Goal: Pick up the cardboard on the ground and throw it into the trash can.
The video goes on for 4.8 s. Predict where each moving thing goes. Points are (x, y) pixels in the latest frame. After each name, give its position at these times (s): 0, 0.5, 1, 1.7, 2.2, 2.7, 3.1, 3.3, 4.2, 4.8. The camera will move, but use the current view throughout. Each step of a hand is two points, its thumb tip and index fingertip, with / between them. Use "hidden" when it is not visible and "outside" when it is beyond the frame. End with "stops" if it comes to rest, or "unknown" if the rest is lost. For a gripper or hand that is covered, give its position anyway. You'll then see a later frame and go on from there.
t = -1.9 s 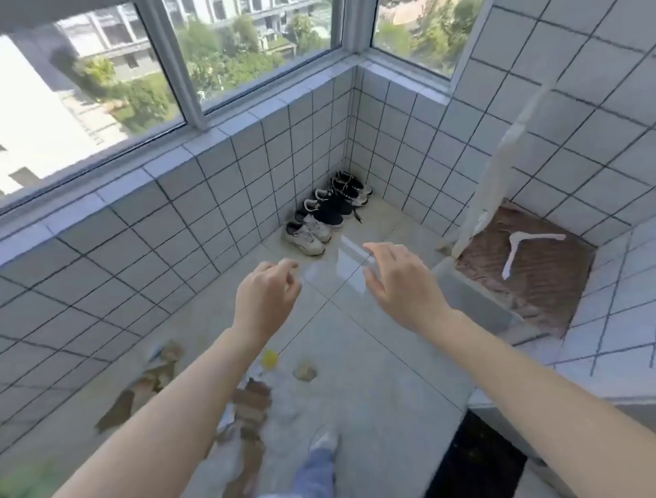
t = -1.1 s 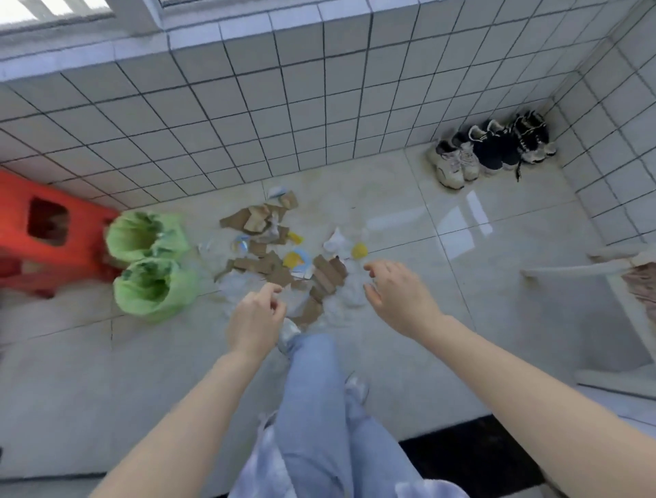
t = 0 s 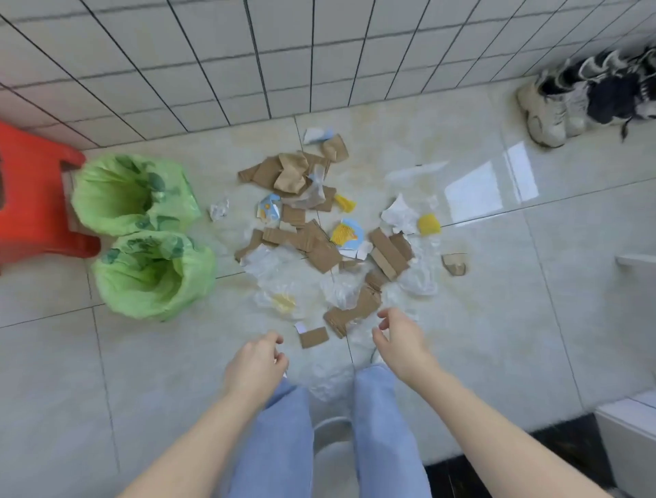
small cardboard rectangle: (314, 337) (314, 337) (322, 337) (316, 343) (307, 338) (308, 320) (308, 312) (309, 319) (301, 254) (296, 249)
long torn cardboard piece: (354, 310) (354, 310) (363, 302) (358, 300) (364, 304) (390, 282) (376, 274) (376, 275) (359, 277) (358, 283)
left hand: (276, 349)/(280, 334) (311, 322)/(314, 315) (310, 354)/(314, 339) (302, 356)/(310, 347) (291, 346)/(300, 339) (289, 329)/(301, 324) (297, 310)/(304, 305) (294, 327)/(301, 319) (298, 259)/(296, 256) (290, 252)/(292, 249)
right hand: (378, 326)/(381, 316) (341, 320)/(341, 314) (338, 332)/(329, 318) (344, 336)/(334, 319) (340, 327)/(336, 313) (367, 304)/(355, 287) (353, 299)/(348, 276) (352, 298)/(343, 272) (353, 288)/(360, 277) (346, 285)/(353, 269)

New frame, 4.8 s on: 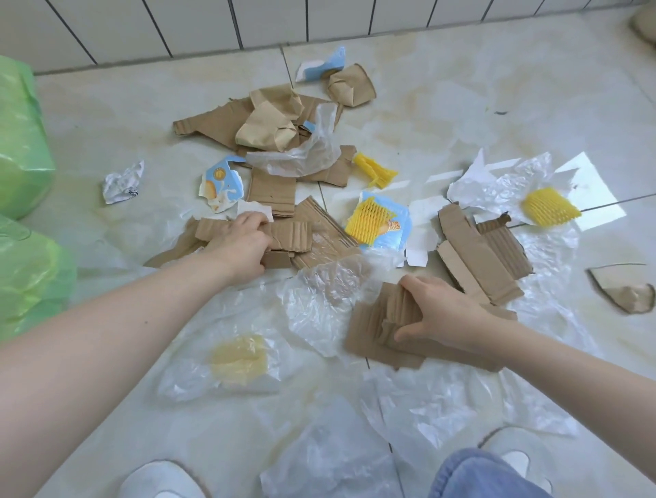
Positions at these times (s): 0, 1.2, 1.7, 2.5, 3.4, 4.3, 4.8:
small cardboard rectangle: (277, 259) (240, 290) outside outside hidden hidden hidden
long torn cardboard piece: (420, 331) (408, 371) (125, 303) outside outside hidden hidden
ribbed cardboard strip: (275, 234) (236, 254) outside outside hidden hidden hidden
small cardboard square: (393, 301) (393, 301) (393, 301) (393, 301) (393, 301) (384, 305) (362, 300)
small cardboard scrap: hidden hidden hidden hidden (199, 274) (261, 271) (260, 286)
left hand: (261, 263)/(266, 257) (240, 310)/(226, 310) outside outside (25, 207)/(36, 198) (227, 290)/(249, 276) (238, 280)/(264, 263)
right hand: (391, 337)/(405, 297) (358, 346)/(361, 335) (85, 176)/(112, 172) outside (200, 236)/(198, 233) (376, 308)/(394, 282) (355, 309)/(369, 312)

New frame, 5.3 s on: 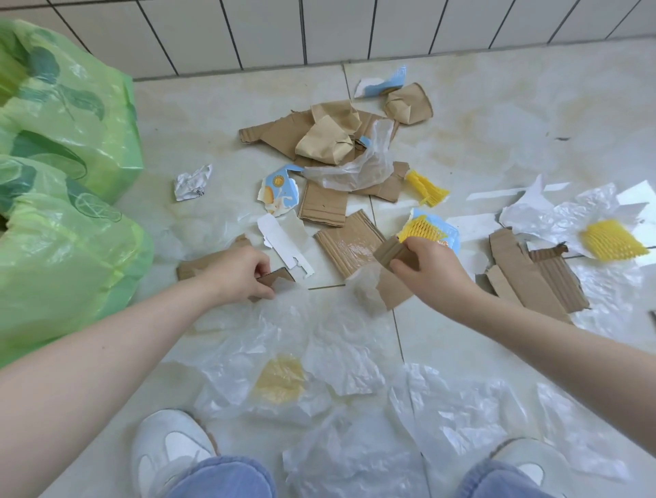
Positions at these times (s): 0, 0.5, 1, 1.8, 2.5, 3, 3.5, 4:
small cardboard square: (394, 254) (310, 237) (285, 234) (334, 228) (370, 251) (374, 247) (376, 253) (374, 234)
small cardboard scrap: (275, 277) (236, 247) (239, 244) (215, 212) (294, 186) (306, 193) (305, 199) (313, 189)
cardboard piece with barcode label: (207, 263) (216, 261) (224, 260) (213, 247) (305, 222) (312, 227) (318, 232) (330, 221)
wide taped cardboard piece: (357, 252) (357, 252) (357, 252) (357, 252) (357, 252) (357, 252) (361, 270) (372, 262)
white torn paper strip: (285, 245) (285, 245) (285, 245) (318, 243) (370, 274) (378, 267) (366, 268) (367, 253)
long creased cardboard panel: (324, 203) (324, 203) (324, 203) (324, 203) (324, 203) (324, 203) (347, 211) (349, 192)
left hand: (271, 297)/(260, 285) (231, 285)/(219, 268) (236, 283)/(221, 261) (228, 238)/(208, 225) (314, 204)/(302, 193) (316, 210)/(305, 202) (326, 219)/(308, 212) (334, 206)/(324, 200)
right hand: (397, 259)/(411, 268) (317, 238)/(322, 245) (299, 235)/(299, 241) (340, 227)/(338, 216) (373, 253)/(371, 244) (384, 250)/(380, 243) (375, 255)/(375, 254) (375, 239)/(371, 232)

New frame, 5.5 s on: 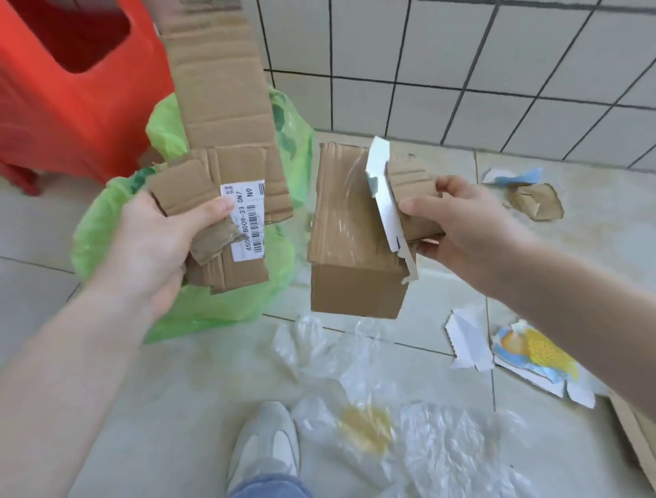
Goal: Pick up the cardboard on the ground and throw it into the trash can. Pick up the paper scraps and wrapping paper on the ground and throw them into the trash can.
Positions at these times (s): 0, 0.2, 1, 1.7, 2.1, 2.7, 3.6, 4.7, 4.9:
small cardboard square: (414, 195) (320, 158) (178, 182) (203, 215) (205, 242) hidden hidden hidden hidden
small cardboard scrap: (191, 203) (114, 193) hidden hidden hidden hidden hidden hidden hidden
cardboard piece with barcode label: (238, 224) (170, 203) (159, 258) hidden hidden hidden hidden hidden hidden
wide taped cardboard piece: (355, 234) (260, 209) (134, 156) (156, 184) (175, 187) (174, 210) hidden hidden hidden
white torn paper strip: (385, 200) (291, 172) (149, 195) (176, 215) (182, 217) (187, 258) (187, 258) hidden hidden
long creased cardboard panel: (218, 82) (96, 62) (109, 140) (179, 244) (179, 244) (179, 244) (179, 244) hidden hidden
crumpled white receipt: (328, 220) (328, 220) (328, 220) (328, 220) (328, 220) (328, 220) (328, 220) (369, 203) (393, 207)
flattened brown paper cup: (432, 220) (432, 220) (432, 220) (432, 220) (432, 220) (432, 220) (432, 220) (424, 237) (439, 239)
left hand: (235, 203)/(224, 176) (156, 182)/(142, 160) (158, 218)/(126, 196) (148, 193)/(126, 172) (193, 201)/(178, 166) (198, 216)/(197, 196) (369, 250)/(365, 234) (363, 213)/(364, 207) (391, 228)/(387, 222)
right hand: (400, 204)/(407, 183) (311, 179)/(304, 160) (188, 200)/(186, 166) (214, 193)/(215, 168) (231, 198)/(223, 183) (248, 202)/(238, 199) (438, 260)/(434, 253) (435, 241)/(444, 248) (444, 232)/(444, 238)

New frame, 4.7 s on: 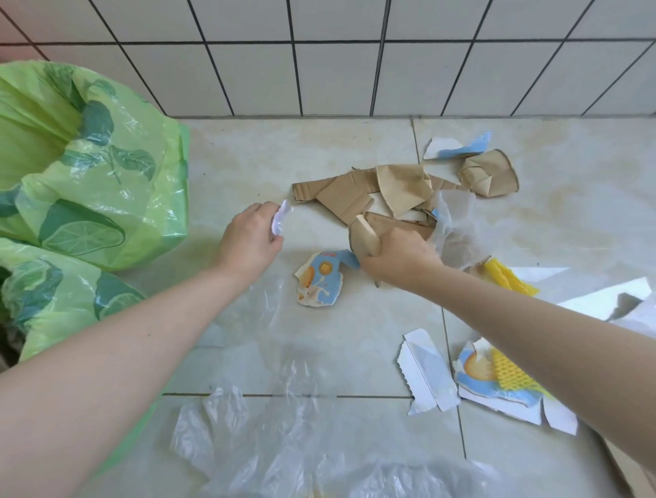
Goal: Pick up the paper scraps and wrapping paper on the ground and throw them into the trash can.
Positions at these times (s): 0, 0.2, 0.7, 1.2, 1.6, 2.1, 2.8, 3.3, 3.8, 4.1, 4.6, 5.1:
crumpled white receipt: (279, 218) (307, 222) (323, 271) (319, 268) (313, 279) (311, 270) (306, 250) (325, 172) (315, 187) (310, 185) (309, 180) (299, 174)
small blue printed paper scrap: (323, 277) (323, 277) (333, 277) (330, 279) (349, 258) (329, 244) (301, 222) (316, 153) (322, 167) (321, 160) (305, 153) (305, 144)
flattened brown paper cup: (364, 238) (381, 238) (392, 237) (397, 248) (404, 227) (359, 255) (384, 225) (343, 224) (337, 225) (339, 224) (344, 219) (347, 227)
large folded cardboard sheet: (400, 226) (400, 226) (400, 226) (419, 276) (402, 278) (348, 275) (381, 266) (359, 253) (353, 255) (353, 255) (355, 251) (359, 262)
narrow corrugated cardboard strip: (313, 189) (313, 189) (313, 189) (313, 189) (313, 189) (313, 189) (313, 189) (313, 189) (350, 182) (349, 179) (345, 170) (319, 155)
clear plastic film strip: (456, 231) (456, 231) (456, 231) (434, 282) (426, 280) (367, 321) (366, 329) stops
left hand: (273, 232)/(273, 224) (311, 248)/(303, 242) (332, 283)/(330, 274) (322, 279)/(316, 274) (331, 270)/(307, 248) (315, 283)/(309, 215) (306, 232)/(293, 204) (317, 167)/(297, 161) (314, 200)/(306, 193) (313, 203)/(299, 188) (313, 206)/(308, 182) (295, 186)/(286, 188)
right hand: (369, 257)/(381, 264) (378, 244)/(380, 251) (401, 249)/(419, 242) (406, 263)/(413, 233) (408, 252)/(418, 244) (364, 275)/(370, 256) (384, 241)/(391, 226) (346, 232)/(356, 215) (345, 232)/(357, 220) (346, 231)/(355, 220) (351, 228)/(356, 217) (350, 238)/(357, 226)

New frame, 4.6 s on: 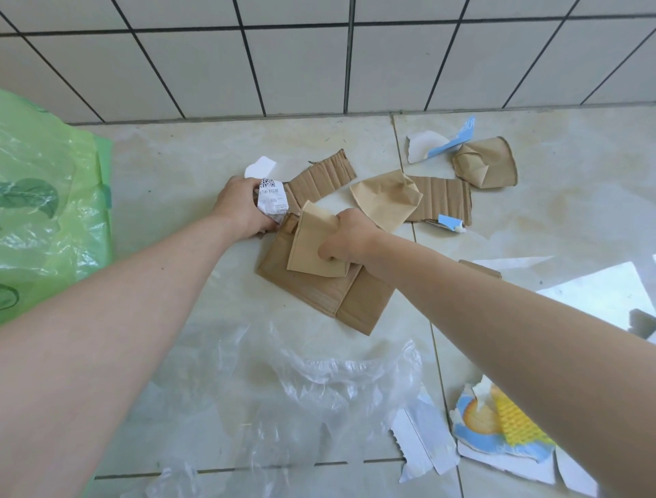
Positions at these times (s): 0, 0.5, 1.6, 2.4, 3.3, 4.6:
crumpled white receipt: (272, 197) (256, 193) outside outside hidden hidden
small blue printed paper scrap: (260, 168) (256, 160) hidden outside hidden hidden
flattened brown paper cup: (317, 240) (316, 256) hidden hidden hidden outside
large folded cardboard sheet: (328, 285) (331, 305) outside hidden hidden outside
narrow corrugated cardboard strip: (316, 181) (279, 167) hidden hidden hidden hidden
left hand: (279, 226)/(273, 197) (253, 206)/(243, 209) outside outside outside outside
right hand: (323, 253)/(330, 238) (320, 270)/(330, 254) outside unknown

